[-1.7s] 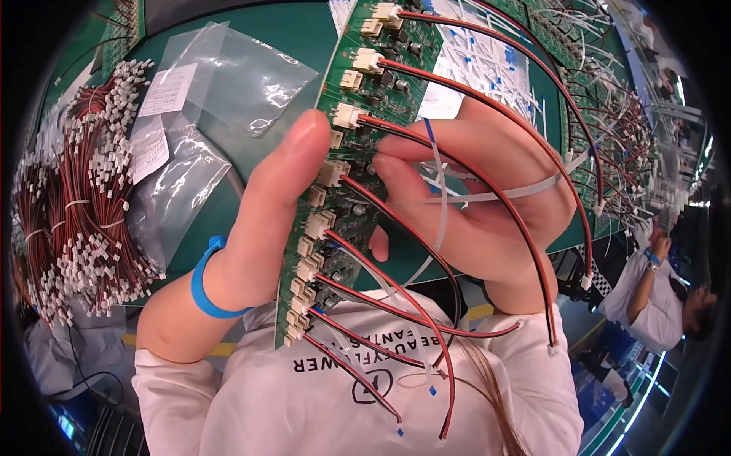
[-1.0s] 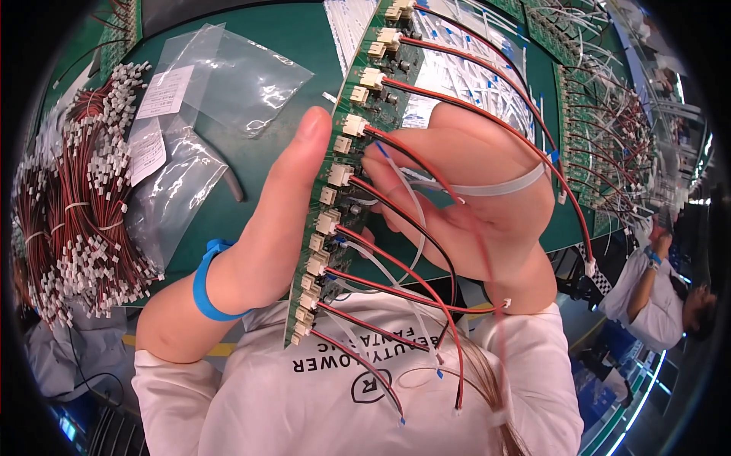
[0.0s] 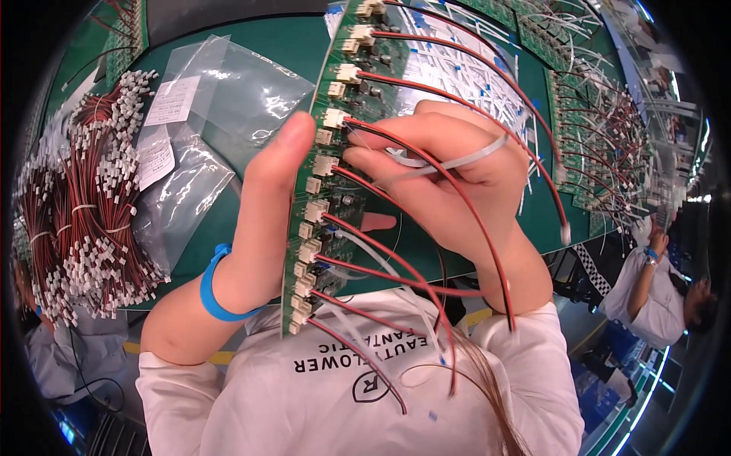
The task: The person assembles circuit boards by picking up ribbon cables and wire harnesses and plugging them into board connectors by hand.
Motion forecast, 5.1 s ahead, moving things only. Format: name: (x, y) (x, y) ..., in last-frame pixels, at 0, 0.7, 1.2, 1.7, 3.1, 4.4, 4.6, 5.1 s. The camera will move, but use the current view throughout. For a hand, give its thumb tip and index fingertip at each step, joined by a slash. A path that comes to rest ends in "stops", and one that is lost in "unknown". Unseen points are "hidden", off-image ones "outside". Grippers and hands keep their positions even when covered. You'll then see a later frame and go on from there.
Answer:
green circuit board panel with red-black wires: (328, 177) (322, 193) (324, 194) (329, 182) (265, 156) (306, 183) (307, 185) (325, 187)
white ribbon cable with blue tips: (413, 162) (403, 178) (388, 181) (386, 157) outside (435, 152) (432, 156) (450, 215)
white ribbon cable with blue tips: hidden hidden hidden hidden (465, 27) (408, 150) (401, 147) (415, 164)
left hand: (281, 105)/(378, 135) (285, 115)/(354, 144) (295, 117)/(368, 158) (288, 84)/(366, 122) (203, 47)/(350, 56) (262, 78)/(362, 104) (263, 75)/(360, 107) (289, 83)/(373, 134)
right hand: (363, 166)/(365, 142) (359, 172)/(360, 153) (350, 189)/(349, 160) (344, 181)/(353, 147) (467, 43)/(469, 41) (388, 156)/(370, 138) (382, 165)/(367, 141) (367, 161)/(375, 139)

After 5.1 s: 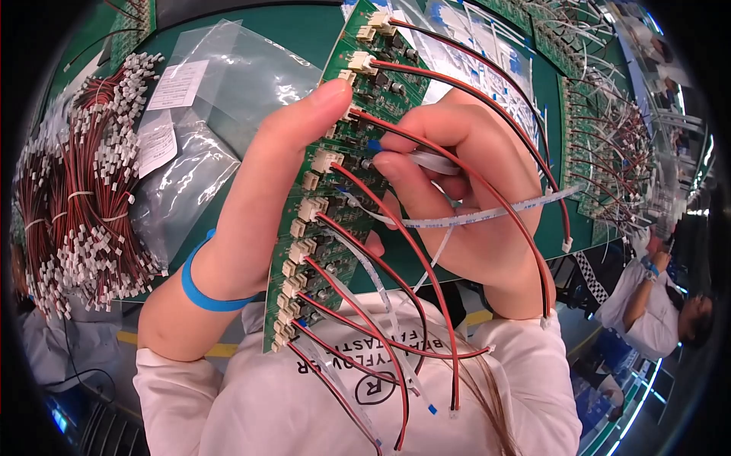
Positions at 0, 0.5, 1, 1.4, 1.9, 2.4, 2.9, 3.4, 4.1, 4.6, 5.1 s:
green circuit board panel with red-black wires: (340, 182) (339, 183) (337, 184) (342, 188) (342, 188) (345, 192) (340, 195) (334, 189) (340, 191) (337, 192) (337, 199)
white ribbon cable with blue tips: (468, 218) (472, 197) (464, 194) (466, 203) (468, 205) (475, 193) (466, 175) (463, 182) (467, 188) (459, 182) (467, 188)
white ribbon cable with blue tips: (436, 163) (445, 160) (441, 166) (437, 175) (430, 173) (422, 177) (410, 173) (427, 169) (429, 167) (424, 164) (416, 174)
left hand: (309, 71)/(392, 130) (313, 72)/(394, 120) (319, 78)/(393, 128) (312, 82)/(391, 136) (298, 82)/(392, 118) (321, 93)/(411, 160) (330, 98)/(397, 154) (284, 71)/(398, 132) (297, 75)/(404, 133) (302, 75)/(400, 127) (324, 75)/(395, 150)
right hand: (386, 158)/(397, 135) (391, 157)/(388, 121) (382, 174)/(388, 148) (374, 162)/(383, 140) (376, 160)/(385, 132) (373, 158)/(378, 138) (366, 161)/(363, 136) (372, 170)/(376, 130) (383, 157)/(385, 128) (379, 156)/(383, 134) (382, 160)/(381, 143)

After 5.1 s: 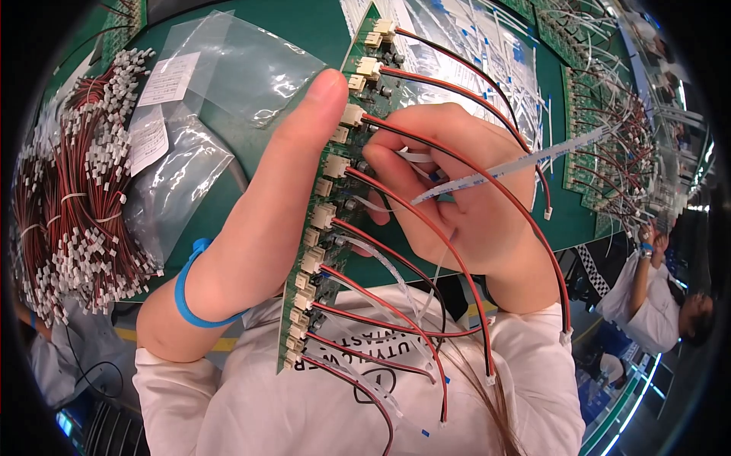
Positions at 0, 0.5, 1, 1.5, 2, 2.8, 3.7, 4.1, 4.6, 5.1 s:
green circuit board panel with red-black wires: (335, 192) (333, 190) (335, 190) (316, 176) (304, 167) (339, 176) (357, 185) (358, 186) (359, 198) (358, 195)
white ribbon cable with blue tips: (474, 179) (472, 171) (463, 180) (385, 112) (359, 46) (475, 144) (492, 212) (491, 220) (491, 234) (494, 229)
white ribbon cable with blue tips: (418, 164) (404, 160) (393, 163) (419, 182) (375, 147) (404, 192) (417, 214) (419, 216) (421, 222) (422, 225)
white ribbon cable with blue tips: hidden hidden hidden hidden (485, 97) (465, 149) (462, 142) (457, 144) (451, 150) (453, 144)
left hand: (318, 59)/(396, 138) (325, 95)/(394, 147) (321, 90)/(392, 164) (290, 48)/(367, 93) (259, 42)/(376, 65) (308, 59)/(401, 108) (330, 75)/(406, 149) (337, 83)/(404, 160) (342, 98)/(402, 185) (336, 90)/(406, 170)
right hand: (381, 149)/(381, 131) (363, 163)/(374, 142) (362, 155)/(362, 141) (387, 125)/(394, 105) (460, 135)/(457, 76) (415, 133)/(413, 116) (413, 131)/(417, 96) (416, 132)/(416, 101) (417, 143)/(417, 120) (418, 137)/(417, 115)

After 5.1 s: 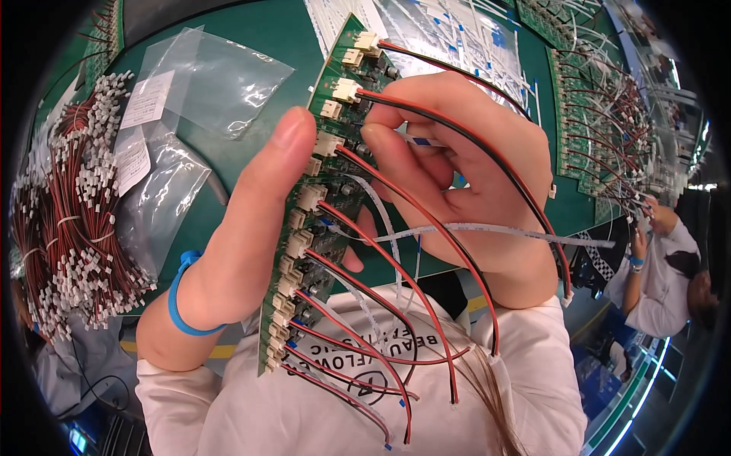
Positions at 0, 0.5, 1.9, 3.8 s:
green circuit board panel with red-black wires: (320, 202) (321, 205) (277, 194) (297, 214)
white ribbon cable with blue tips: (468, 227) (453, 229) (405, 81) hidden
white ribbon cable with blue tips: (389, 228) (391, 234) (368, 170) (351, 266)
white ribbon cable with blue tips: (417, 139) (400, 147) (366, 8) (454, 191)
left hand: (283, 98)/(373, 170) (303, 113)/(383, 159) (189, 82)/(315, 90) (161, 119)/(372, 157)
right hand: (381, 135)/(374, 113) (376, 138)/(362, 117) (373, 145)/(379, 107) (353, 229)/(358, 216)

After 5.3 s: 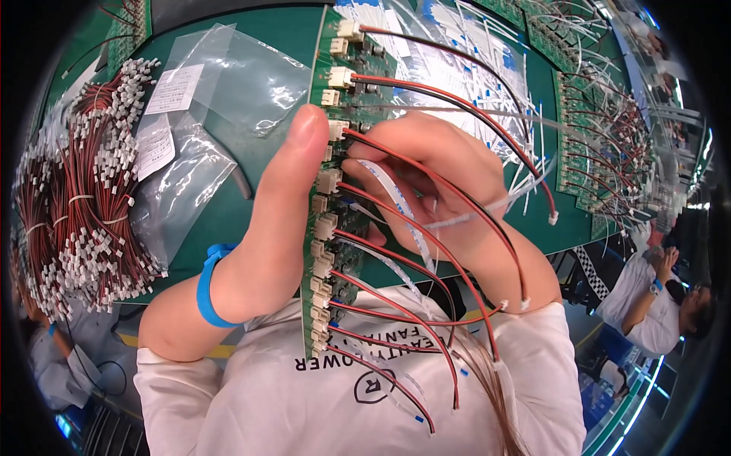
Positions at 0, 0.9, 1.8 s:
green circuit board panel with red-black wires: (335, 188) (328, 206) (305, 173)
white ribbon cable with blue tips: (463, 217) hidden (418, 221)
white ribbon cable with blue tips: (405, 211) (394, 291) (335, 62)
white ribbon cable with blue tips: (480, 112) (468, 216) outside
left hand: (299, 86)/(415, 172) (407, 242)/(416, 130) (244, 63)/(372, 78)
right hand: (346, 172)/(358, 146) (363, 247)/(361, 228) (436, 186)/(459, 148)

